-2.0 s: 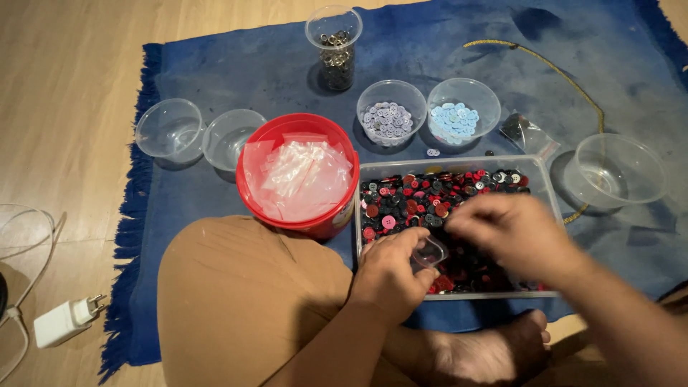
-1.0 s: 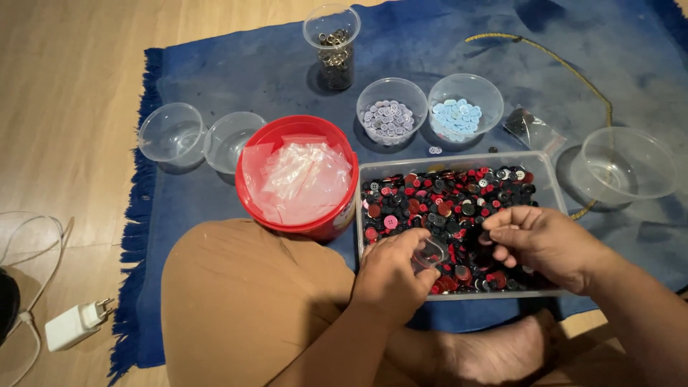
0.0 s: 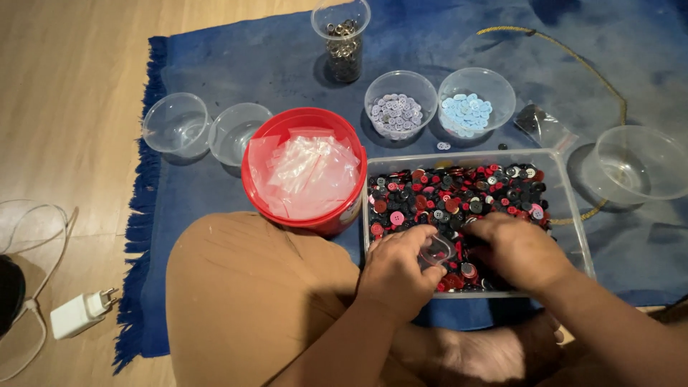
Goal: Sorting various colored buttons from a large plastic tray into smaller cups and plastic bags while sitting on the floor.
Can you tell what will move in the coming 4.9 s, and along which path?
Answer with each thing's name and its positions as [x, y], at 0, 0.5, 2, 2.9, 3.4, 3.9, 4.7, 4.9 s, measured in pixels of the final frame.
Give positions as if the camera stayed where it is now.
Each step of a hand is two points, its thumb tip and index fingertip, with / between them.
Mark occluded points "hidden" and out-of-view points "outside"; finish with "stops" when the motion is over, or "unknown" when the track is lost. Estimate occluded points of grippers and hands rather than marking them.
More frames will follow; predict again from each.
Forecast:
small clear zip bag of dark buttons: [435, 252] [436, 250] [435, 249] [431, 256] [433, 249] [440, 253] [445, 244] [521, 185]
left hand: [436, 270]/[434, 232] [438, 269]/[436, 230] [437, 268]/[433, 232] [440, 270]/[435, 247] [432, 251]/[429, 221] [441, 248]/[436, 236] [442, 253]/[436, 239] [427, 250]/[421, 229]
right hand: [480, 254]/[466, 229] [504, 240]/[494, 230] [494, 255]/[490, 252] [443, 259]/[439, 256] [455, 246]/[449, 241] [461, 244]/[457, 222] [471, 248]/[452, 229] [550, 169]/[547, 171]

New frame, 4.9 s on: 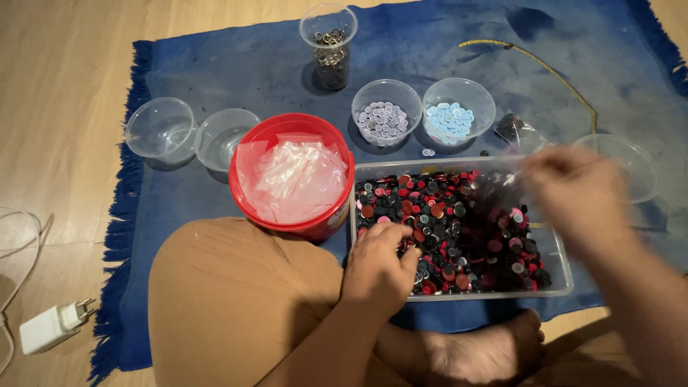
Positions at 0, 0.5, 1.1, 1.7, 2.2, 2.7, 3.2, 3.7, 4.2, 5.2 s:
small clear zip bag of dark buttons: [503, 189] [555, 107] stops
small clear zip bag with red seal: hidden hidden hidden [301, 120] [396, 222] [404, 239] [413, 249] [420, 247] [431, 252] [401, 253]
empty clear zip bag: hidden hidden hidden hidden [424, 273] [581, 186] [569, 184] stops
left hand: [414, 252]/[409, 232] [410, 230]/[412, 226] [312, 202]/[313, 195] [306, 138]/[306, 131] [400, 234]/[398, 224] [393, 227]/[406, 225] [416, 242]/[416, 241] [427, 266]/[422, 234] [434, 278]/[430, 253] [414, 266]/[403, 244]
right hand: [529, 174]/[527, 176] [473, 234]/[466, 226] [468, 237]/[458, 227] [466, 231]/[457, 223] [420, 271]/[410, 266] [587, 209]/[612, 193] [496, 211]/[494, 188] [436, 260]/[437, 266] [440, 274]/[439, 274] [475, 247]/[461, 245]

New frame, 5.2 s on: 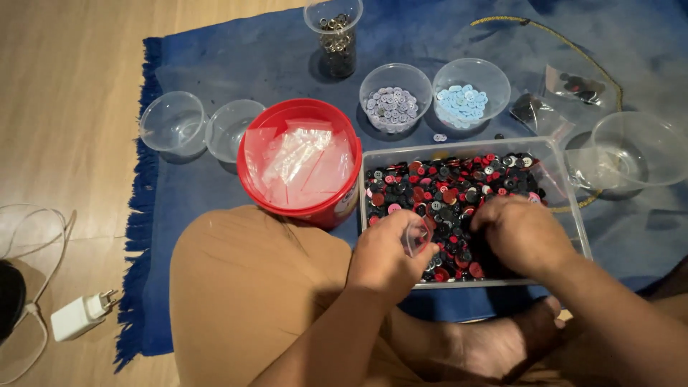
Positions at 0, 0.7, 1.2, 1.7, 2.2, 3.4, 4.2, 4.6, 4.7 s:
left hand: [430, 250]/[419, 229] [428, 255]/[424, 233] [432, 255]/[428, 239] [436, 254]/[424, 237] [429, 256]/[428, 239] [435, 255]/[426, 239] [432, 252]/[422, 239] stops
right hand: [495, 232]/[480, 230] [493, 219]/[485, 216] [480, 224]/[471, 216] [441, 241]/[428, 239] [436, 247]/[424, 250] [516, 209]/[506, 201] [435, 233]/[416, 231] [481, 225]/[469, 213] [467, 244]/[451, 226]

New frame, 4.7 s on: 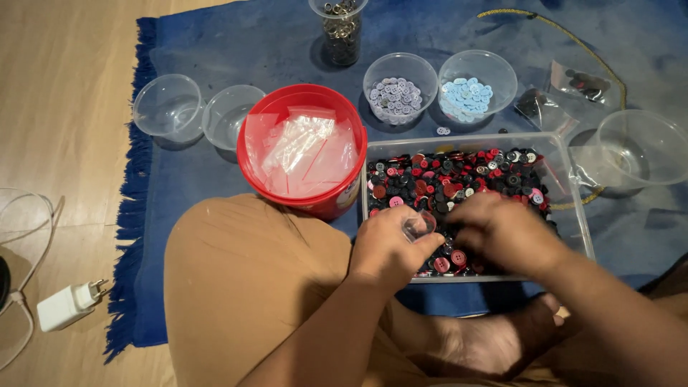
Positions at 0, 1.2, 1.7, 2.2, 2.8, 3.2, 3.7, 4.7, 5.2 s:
small clear zip bag with red seal: [420, 226] [424, 235] [423, 236] [425, 235] [427, 238] [421, 236] [432, 216] [430, 237] [422, 236]
left hand: [436, 239]/[418, 236] [435, 253]/[422, 244] [435, 252]/[423, 246] [434, 252]/[423, 246] [434, 256]/[423, 242] [414, 204]/[415, 201] [448, 240]/[425, 220] [417, 254]/[417, 252] [422, 251]/[417, 248]
right hand: [465, 240]/[449, 222] [461, 221]/[450, 216] [446, 233]/[430, 235] [498, 198]/[492, 189] [481, 217]/[462, 198] [473, 216]/[459, 205] [438, 253]/[428, 248] [447, 223]/[446, 230] [433, 247]/[428, 249]

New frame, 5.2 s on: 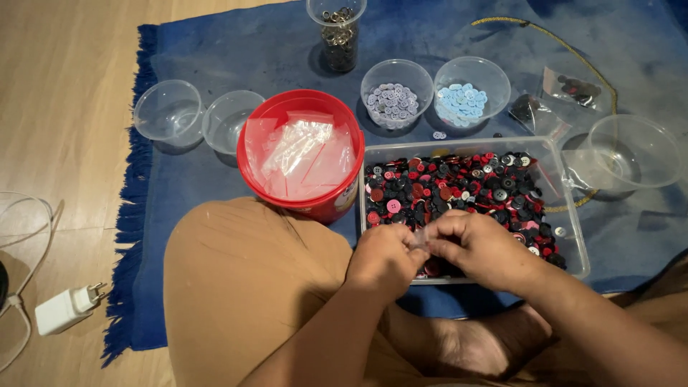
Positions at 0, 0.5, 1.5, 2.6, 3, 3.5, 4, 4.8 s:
left hand: [419, 255]/[414, 252] [406, 247]/[416, 245] [407, 247]/[405, 237] [432, 256]/[431, 230] [426, 262]/[427, 229] [433, 264]/[423, 237] [441, 264]/[427, 242] [436, 267]/[426, 246]
right hand: [430, 250]/[425, 252] [430, 255]/[427, 257] [426, 250]/[429, 252] [482, 224]/[470, 219] [506, 214]/[481, 208] [434, 232]/[429, 217] [438, 230]/[434, 221] [434, 233]/[431, 224]

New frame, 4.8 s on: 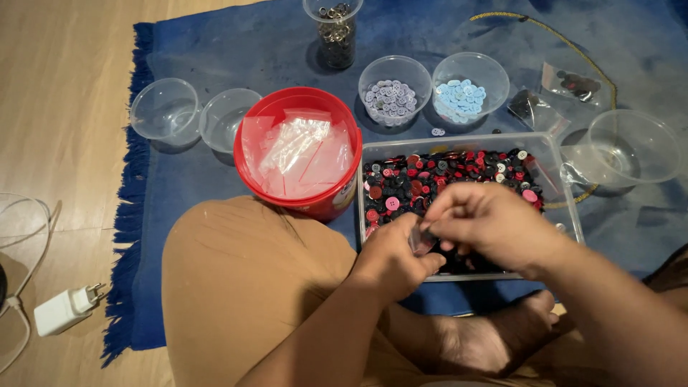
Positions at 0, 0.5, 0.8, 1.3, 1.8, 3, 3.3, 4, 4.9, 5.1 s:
small clear zip bag with red seal: [421, 239] [428, 239] [428, 235] [421, 218] [426, 230] [418, 209] [419, 219] [426, 226] [417, 217] [418, 217]
left hand: [437, 263]/[426, 243] [438, 267]/[437, 218] [440, 261]/[422, 209] [426, 236]/[418, 196] [428, 250]/[422, 209] [427, 230]/[413, 189] [428, 242]/[414, 197] [432, 249]/[420, 206] [425, 235]/[410, 199] [425, 236]/[411, 200]
right hand: [434, 229]/[432, 221] [441, 247]/[435, 248] [452, 241]/[453, 249] [513, 197]/[503, 187] [479, 220]/[471, 214] [467, 213]/[458, 197] [495, 220]/[473, 208] [450, 217]/[441, 208] [495, 234]/[482, 215] [499, 208]/[483, 194]

